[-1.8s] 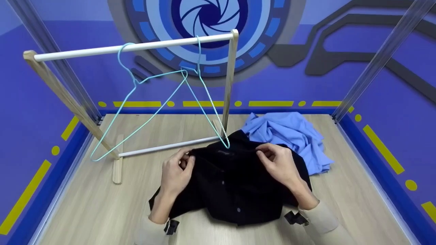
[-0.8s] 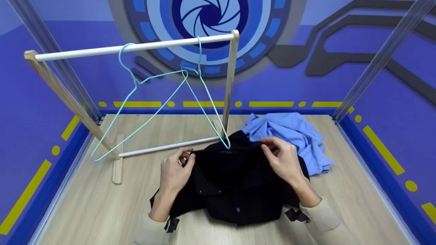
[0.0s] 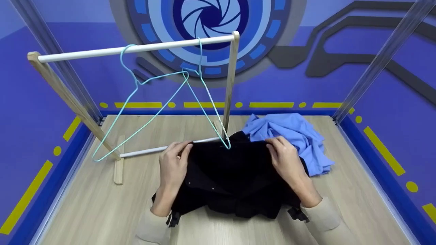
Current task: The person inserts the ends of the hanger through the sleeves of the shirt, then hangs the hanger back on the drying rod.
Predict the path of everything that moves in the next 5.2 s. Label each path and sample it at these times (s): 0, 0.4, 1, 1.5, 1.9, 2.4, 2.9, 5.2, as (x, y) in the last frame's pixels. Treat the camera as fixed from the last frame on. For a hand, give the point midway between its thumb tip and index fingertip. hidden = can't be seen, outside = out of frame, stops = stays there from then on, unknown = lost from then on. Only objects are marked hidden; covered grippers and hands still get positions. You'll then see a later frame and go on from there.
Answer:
left hand: (195, 145) (195, 149) (197, 152) (198, 154) (193, 153) (185, 151) (170, 145) (118, 132)

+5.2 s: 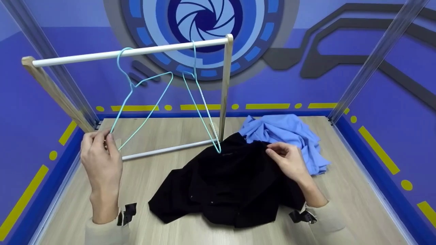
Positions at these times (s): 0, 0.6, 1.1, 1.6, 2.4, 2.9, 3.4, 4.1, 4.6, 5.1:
turquoise wire hanger: (134, 102) (134, 100) (133, 99) (131, 102) (137, 112) (139, 117) (141, 123) (147, 128) (150, 133) (152, 138)
left hand: (114, 135) (113, 135) (110, 138) (110, 143) (116, 149) (116, 150) (116, 152) (119, 156) (121, 159) (123, 163)

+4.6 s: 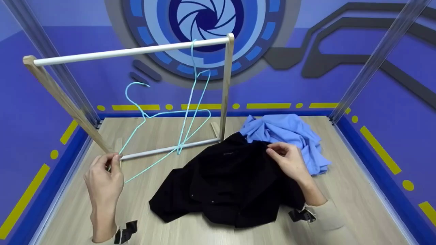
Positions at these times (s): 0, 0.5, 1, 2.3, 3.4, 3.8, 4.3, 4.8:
turquoise wire hanger: (151, 132) (153, 138) (157, 143) (175, 159) (185, 163) (188, 163) (195, 165) (201, 165)
left hand: (122, 158) (124, 162) (126, 166) (141, 176) (153, 179) (158, 180) (165, 180) (173, 179)
right hand: (268, 151) (269, 151) (269, 151) (268, 151) (264, 152) (262, 153) (259, 154) (257, 155)

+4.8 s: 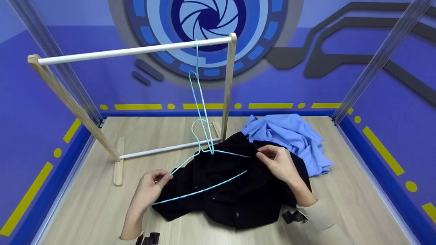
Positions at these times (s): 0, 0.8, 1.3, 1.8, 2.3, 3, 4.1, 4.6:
turquoise wire hanger: (202, 165) (213, 165) (218, 164) (223, 164) (228, 163) (233, 163) (238, 164) (240, 164)
left hand: (174, 179) (186, 177) (191, 177) (196, 176) (201, 176) (207, 175) (209, 175) (210, 176)
right hand: (259, 155) (254, 157) (251, 159) (247, 161) (245, 157) (243, 156) (246, 155) (247, 154)

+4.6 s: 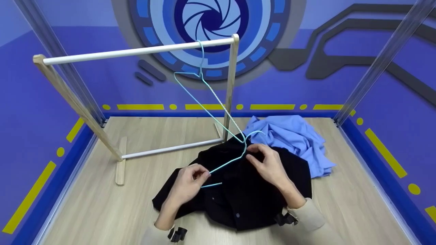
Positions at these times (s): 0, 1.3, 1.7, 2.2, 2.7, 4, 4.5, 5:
turquoise wire hanger: (242, 165) (242, 163) (243, 161) (244, 160) (244, 159) (246, 158) stops
left hand: (212, 177) (202, 165) (184, 163) (182, 167) (197, 174) (198, 176) (194, 172) (189, 167)
right hand: (249, 155) (249, 156) (251, 155) (254, 153) (254, 153) (256, 151) stops

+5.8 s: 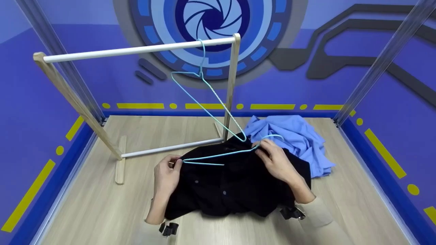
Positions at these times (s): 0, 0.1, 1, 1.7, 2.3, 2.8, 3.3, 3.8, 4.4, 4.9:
left hand: (184, 162) (184, 161) (183, 159) (187, 159) (195, 162) (208, 170) (208, 168) (202, 163) (207, 167) (211, 167)
right hand: (256, 152) (256, 152) (255, 152) (254, 153) (252, 155) (252, 154) (252, 153) (252, 155) (250, 157) (247, 158)

